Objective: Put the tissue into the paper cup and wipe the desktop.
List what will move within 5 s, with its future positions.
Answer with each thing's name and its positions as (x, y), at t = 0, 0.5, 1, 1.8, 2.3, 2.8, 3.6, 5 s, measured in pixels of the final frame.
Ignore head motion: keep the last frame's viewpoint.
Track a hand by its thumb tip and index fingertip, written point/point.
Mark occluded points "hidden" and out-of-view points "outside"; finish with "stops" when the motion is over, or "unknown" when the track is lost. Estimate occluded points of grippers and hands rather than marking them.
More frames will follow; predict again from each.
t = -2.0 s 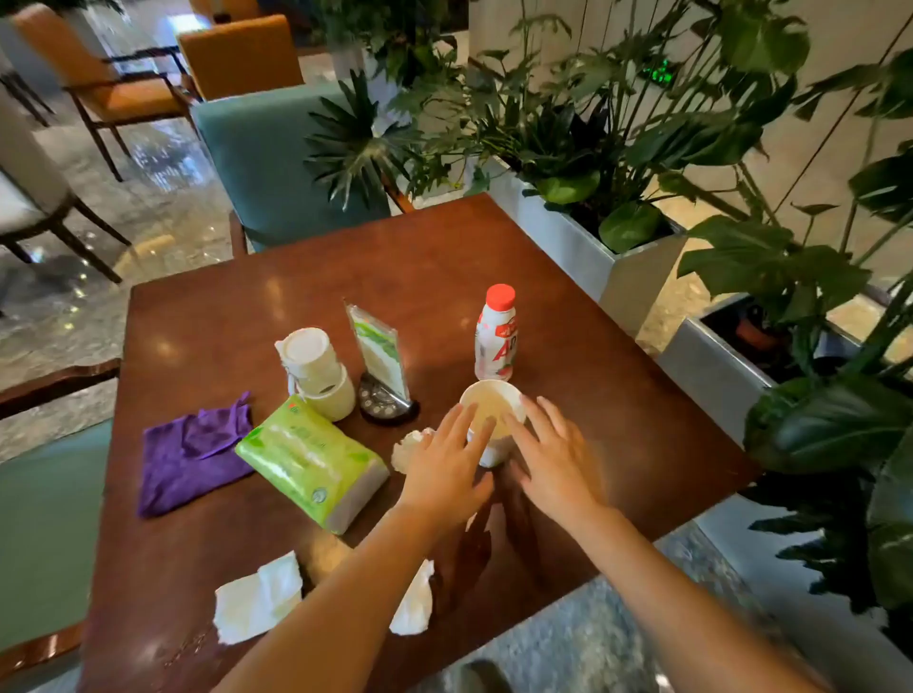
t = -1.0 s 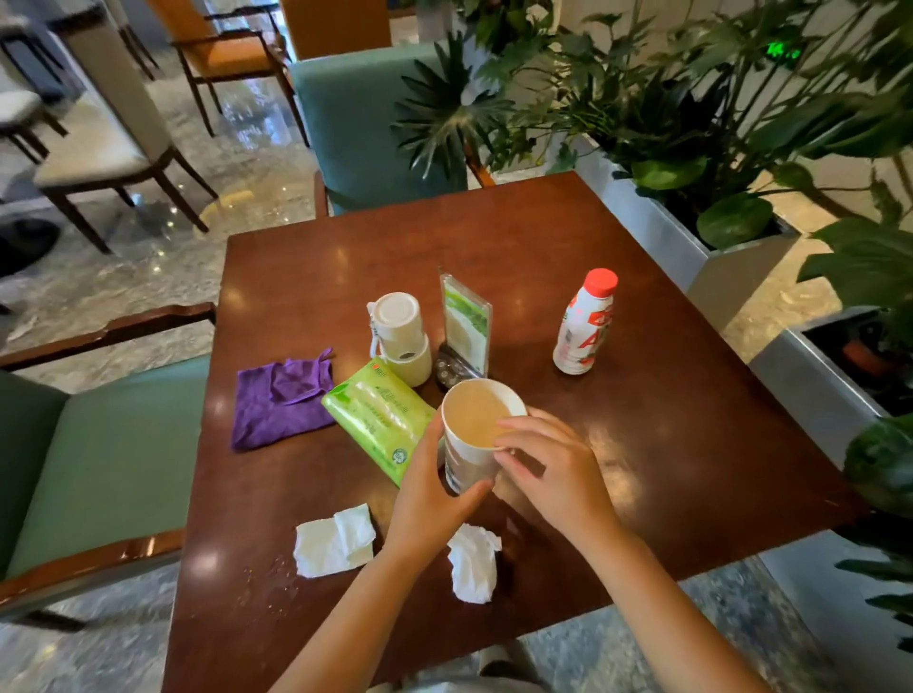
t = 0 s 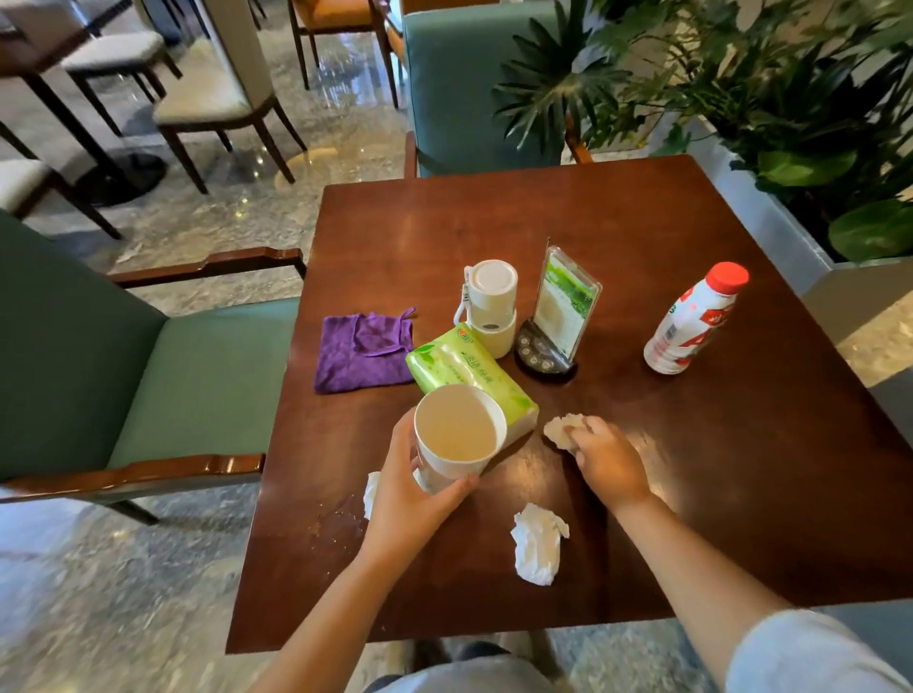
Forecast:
white paper cup: (456, 434) (471, 446) (451, 444) (432, 454) (411, 451) (312, 466) (326, 472) (468, 423)
small crumpled tissue: (565, 430) (493, 404) (449, 437) (431, 454) hidden hidden hidden hidden
crumpled white tissue: (538, 543) (538, 543) (538, 543) (529, 477) (419, 434) (321, 458) (335, 466) hidden
flat folded white tissue: (372, 494) (372, 494) (372, 494) (372, 494) (372, 494) (372, 494) (416, 448) (471, 417)
left hand: (480, 477)/(434, 404) (498, 477)/(460, 402) (479, 474)/(443, 409) (456, 491)/(417, 418) (442, 487)/(405, 420) (351, 498)/(288, 436) (358, 507)/(298, 442) (487, 464)/(441, 390)
right hand: (585, 450)/(569, 430) (508, 432)/(500, 392) (453, 471)/(447, 459) (523, 489)/(531, 458) (408, 487)/(410, 461) (430, 469)/(428, 447) (437, 461)/(428, 447) (533, 425)/(529, 404)

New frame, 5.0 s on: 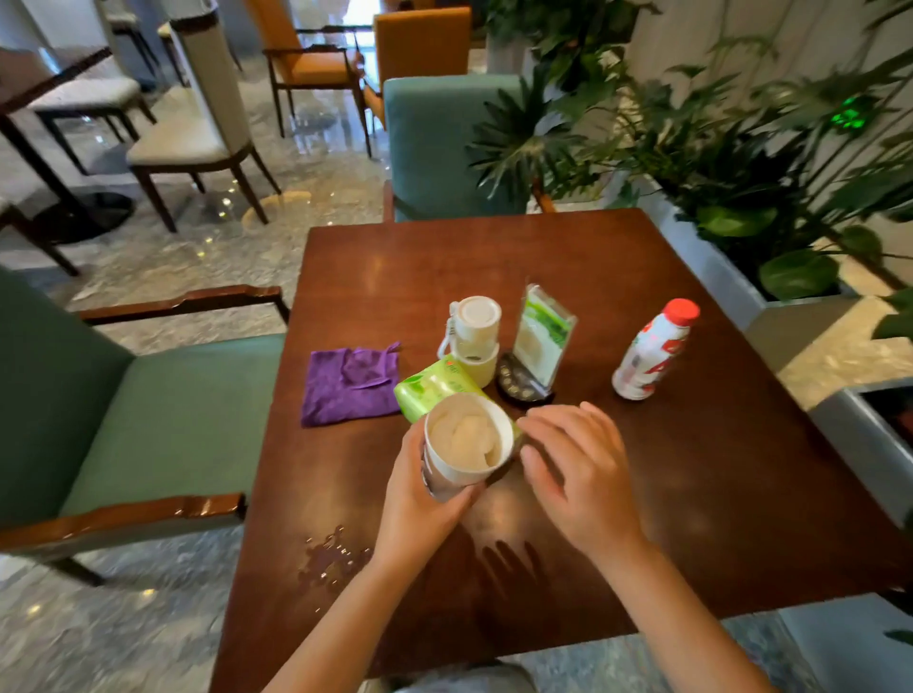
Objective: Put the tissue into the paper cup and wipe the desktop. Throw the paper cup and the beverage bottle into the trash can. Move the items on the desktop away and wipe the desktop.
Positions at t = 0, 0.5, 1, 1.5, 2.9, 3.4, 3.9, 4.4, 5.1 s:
white paper cup: (465, 443) (520, 415) (507, 410) (436, 418) (234, 628) (272, 629) (272, 629) (272, 629) hidden
flat folded white tissue: (468, 437) (588, 395) (578, 388) (455, 410) (165, 614) hidden hidden hidden hidden
red-capped beverage bottle: (653, 351) (653, 351) (656, 371) (523, 465) (252, 628) (280, 620) (280, 620) (280, 620) hidden
left hand: (484, 481)/(439, 413) (577, 444)/(540, 375) (576, 432)/(524, 368) (461, 460)/(412, 402) (190, 644)/(173, 615) (241, 651)/(227, 621) (117, 638)/(127, 623) outside (286, 580)/(290, 542)
right hand: (528, 439)/(522, 422) (664, 337)/(667, 293) (680, 360)/(683, 327) (524, 445)/(518, 410) (219, 631)/(216, 615) (262, 636)/(264, 612) (143, 648)/(158, 615) (41, 589)/(69, 566) (347, 546)/(369, 502)

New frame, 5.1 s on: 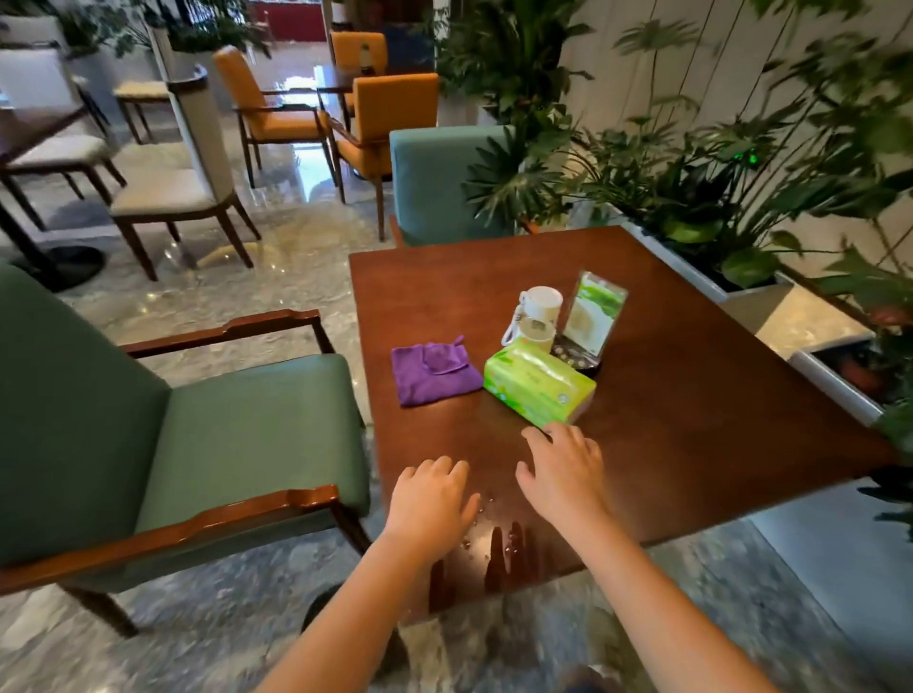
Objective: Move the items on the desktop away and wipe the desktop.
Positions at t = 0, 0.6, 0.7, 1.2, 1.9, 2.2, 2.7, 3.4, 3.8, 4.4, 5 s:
acrylic table sign stand: (591, 323) (591, 323) (591, 323) (591, 323) (688, 305) (715, 312) (723, 313) stops
left hand: (486, 481)/(473, 460) (657, 417)/(635, 402) (653, 423)/(631, 404) (651, 439)/(621, 411) (650, 440)/(619, 415) (651, 438)/(619, 414) (653, 435)/(621, 411) (655, 439)/(626, 427) (654, 433)/(623, 412) stops
right hand: (526, 450)/(530, 421) (670, 386)/(664, 362) (660, 377)/(655, 347) (615, 309)/(611, 275) (723, 282)/(714, 263) (757, 287)/(748, 267) (739, 318)/(753, 281) (564, 414)/(530, 382) (574, 399)/(542, 384) (582, 392)/(553, 374) (593, 393)/(565, 374)

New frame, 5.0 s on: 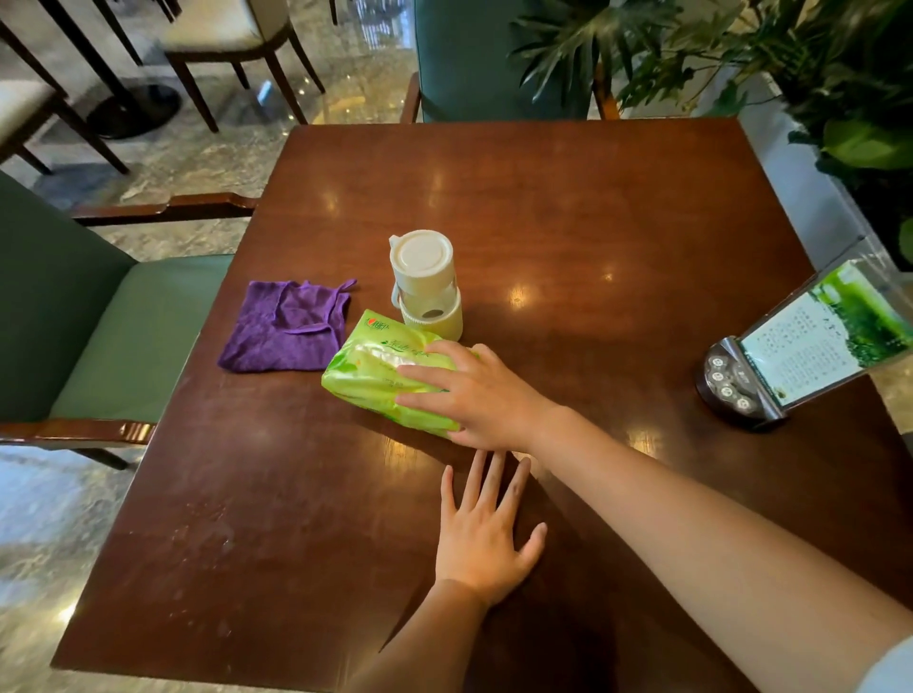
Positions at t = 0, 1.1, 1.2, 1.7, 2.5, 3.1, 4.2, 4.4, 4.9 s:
green tissue pack: (399, 374) (739, 464) (741, 463) (754, 466) stops
white water bottle with strap: (427, 284) (427, 284) (427, 284) (427, 284) (422, 293) (489, 294) (662, 325) (665, 325) (676, 328)
left hand: (540, 522)/(520, 460) (546, 519)/(525, 452) (545, 518)/(525, 453) (543, 518)/(524, 452) (541, 526)/(519, 461) (540, 526)/(519, 459) (539, 522)/(519, 458) (540, 522)/(521, 458) (506, 489)/(493, 465)
right hand: (456, 433)/(406, 395) (782, 566)/(772, 500) (789, 561)/(778, 499) (635, 442)/(625, 404) (413, 301)/(398, 251) (490, 302)/(482, 261) (676, 329)/(692, 276) (666, 340)/(675, 294) (561, 468)/(556, 446)

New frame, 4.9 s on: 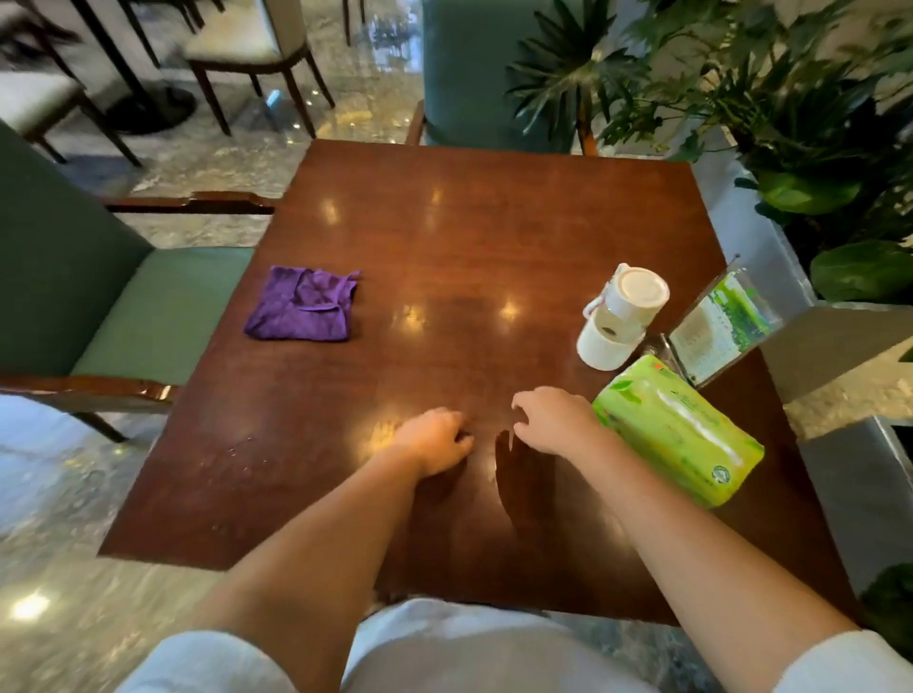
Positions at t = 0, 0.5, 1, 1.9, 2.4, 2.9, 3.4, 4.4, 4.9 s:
purple cloth: (302, 303) (302, 303) (302, 295) (311, 310) (463, 343) (519, 404) (517, 421) (419, 481) (341, 521)
left hand: (474, 435)/(466, 420) (306, 355)/(305, 352) (276, 314)/(284, 308) (295, 310)/(306, 301) (444, 345)/(452, 341) (497, 414)/(514, 387) (474, 429)/(488, 389) (288, 381)/(318, 347) (262, 381)/(293, 347)
right hand: (517, 417)/(516, 404) (362, 338)/(364, 324) (304, 312)/(304, 316) (325, 326)/(323, 311) (484, 353)/(485, 337) (531, 393)/(537, 383) (491, 433)/(505, 399) (379, 477)/(424, 448) (315, 488)/(361, 477)

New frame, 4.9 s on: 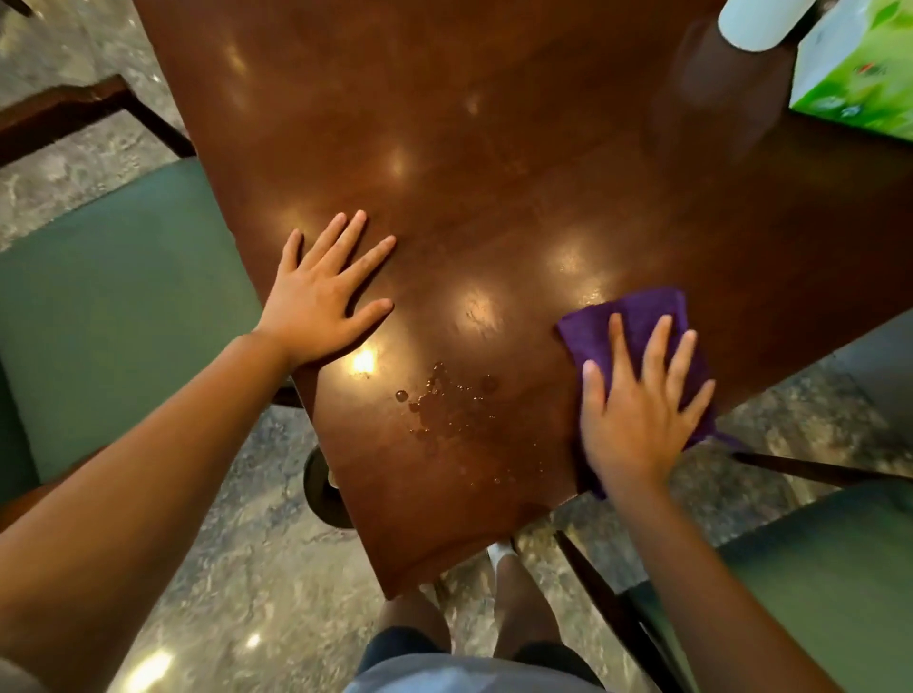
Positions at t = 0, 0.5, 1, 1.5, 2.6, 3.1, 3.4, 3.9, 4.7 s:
purple cloth: (638, 379) (391, 429) (341, 569) (410, 447) (405, 521) (340, 474) (332, 325) (288, 104) (278, 135)
left hand: (392, 297)/(389, 234) (390, 299)/(391, 237) (391, 296)/(391, 235) (391, 295)/(392, 234) (381, 535)/(390, 507) (320, 496)/(320, 478) (321, 359)/(315, 337) (272, 164)/(257, 140) (270, 166)/(248, 130)
right hand: (580, 367)/(611, 325) (344, 452)/(353, 394) (310, 578)/(301, 529) (368, 458)/(382, 391) (437, 551)/(434, 524) (388, 491)/(375, 466) (388, 350)/(365, 321) (339, 140)/(306, 115) (309, 147)/(273, 115)

